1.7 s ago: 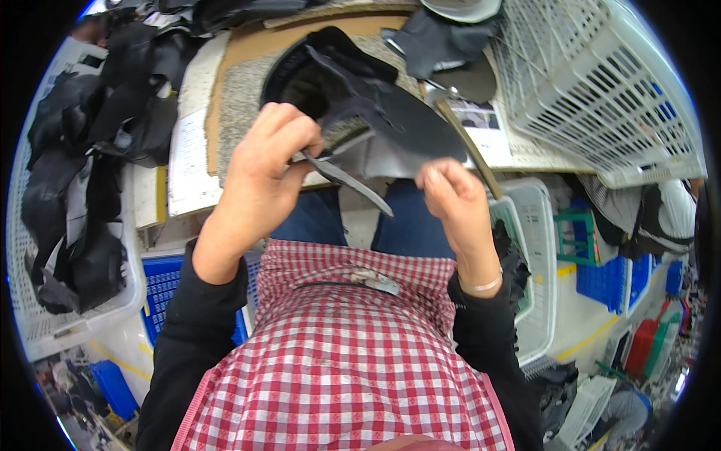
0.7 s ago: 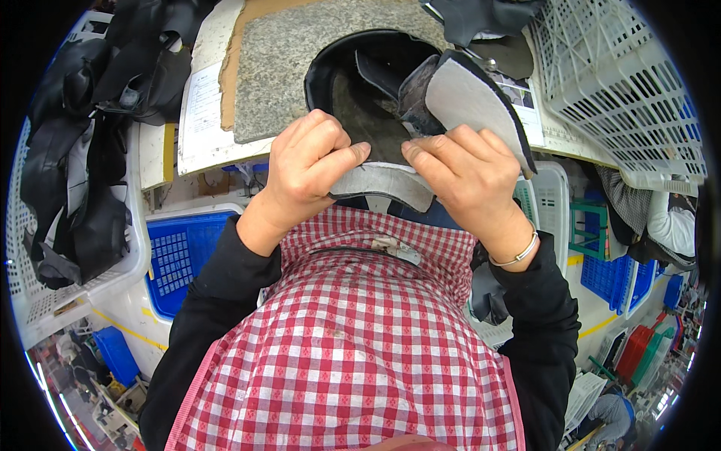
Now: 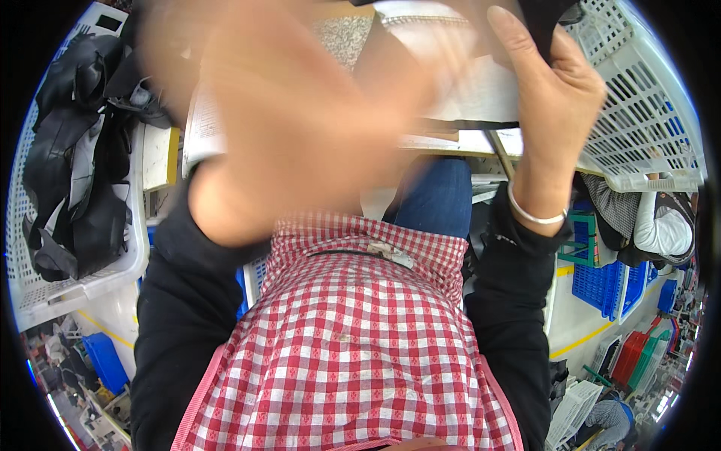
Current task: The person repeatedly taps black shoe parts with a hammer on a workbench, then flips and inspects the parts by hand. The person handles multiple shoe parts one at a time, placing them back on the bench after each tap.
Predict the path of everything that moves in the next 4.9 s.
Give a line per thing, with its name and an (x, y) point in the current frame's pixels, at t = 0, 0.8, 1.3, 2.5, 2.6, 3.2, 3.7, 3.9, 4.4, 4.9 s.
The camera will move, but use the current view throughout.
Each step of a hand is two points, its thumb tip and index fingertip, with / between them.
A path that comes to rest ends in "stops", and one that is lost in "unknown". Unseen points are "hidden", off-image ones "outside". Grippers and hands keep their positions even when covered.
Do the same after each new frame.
black leather boot upper with grey lining: (462, 56) (381, 83) (390, 95) (410, 115) (408, 117) (416, 179) (411, 210) (411, 205) (411, 212) (415, 225)
left hand: (483, 187)/(499, 136) (414, 148)/(428, 143) (392, 152)/(391, 144) (388, 137)/(401, 137) (385, 142)/(398, 140) (315, 140)/(332, 162) (386, 223)/(390, 224) (376, 230)/(377, 208) (400, 224)/(402, 216) (399, 228)/(416, 220)
right hand: (489, 31)/(495, 30) (421, 167)/(433, 138) (421, 116)/(418, 122) (433, 129)/(430, 123) (431, 131)/(427, 125) (455, 231)/(449, 218) (425, 241)/(429, 237) (421, 243)/(424, 240) (415, 234)/(422, 225) (423, 228)/(428, 230)

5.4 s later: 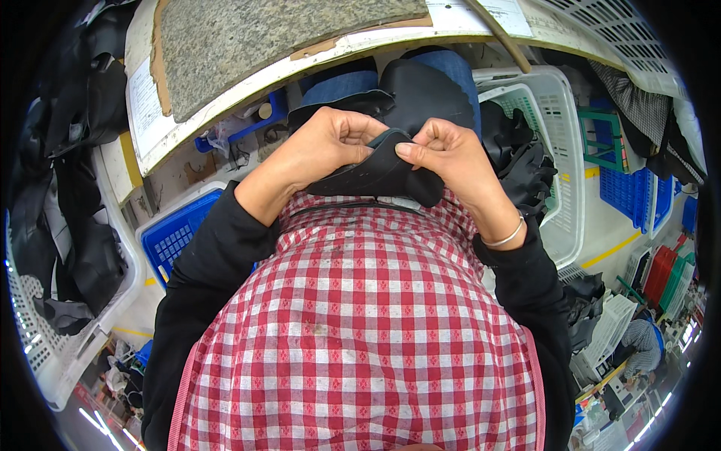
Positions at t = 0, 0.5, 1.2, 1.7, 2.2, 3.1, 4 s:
black leather boot upper with grey lining: (391, 147) (390, 148) (343, 171) (352, 165) (350, 153) (345, 155) (385, 149)
left hand: (370, 156)/(394, 139) (383, 142)/(390, 139) (342, 125)/(336, 124) (327, 141)/(346, 129) (327, 129)/(341, 119) (323, 137)/(320, 117) (334, 141)/(330, 133)
right hand: (400, 148)/(413, 151) (394, 150)/(404, 149) (354, 161)/(380, 147) (370, 164)/(377, 157) (365, 152)/(371, 137) (336, 149)/(354, 125) (340, 159)/(362, 140)

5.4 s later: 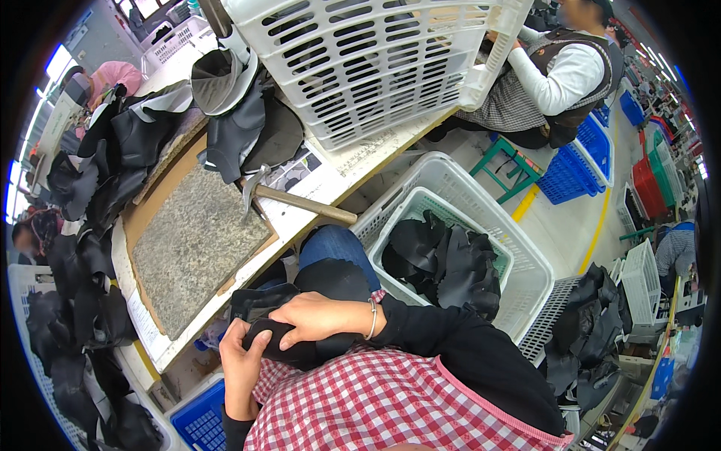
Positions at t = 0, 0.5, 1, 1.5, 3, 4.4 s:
left hand: (268, 336)/(252, 341) (276, 338)/(263, 340) (277, 342)/(261, 339) (274, 333)/(265, 330) (268, 329)/(256, 329) (262, 321)/(256, 324)
right hand: (284, 349)/(285, 326) (286, 350)/(292, 326) (288, 350)/(292, 326) (287, 345)/(296, 322) (321, 323)/(311, 307) (308, 326)/(300, 303)

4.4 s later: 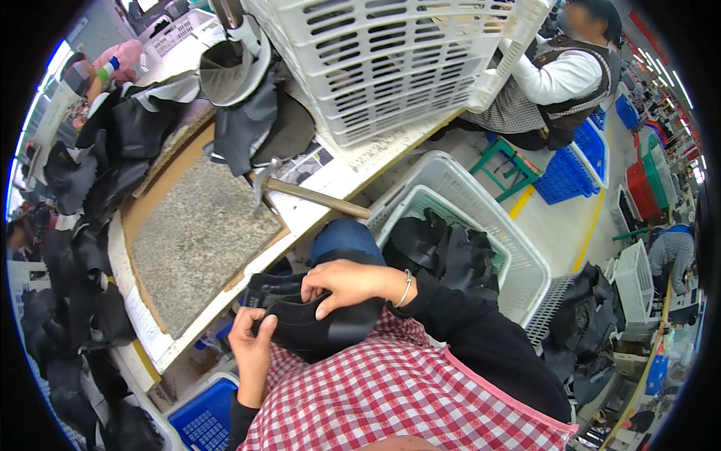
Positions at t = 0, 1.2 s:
left hand: (273, 317)/(267, 320) (293, 320)/(285, 312)
right hand: (320, 321)/(310, 298) (303, 336)/(304, 313)

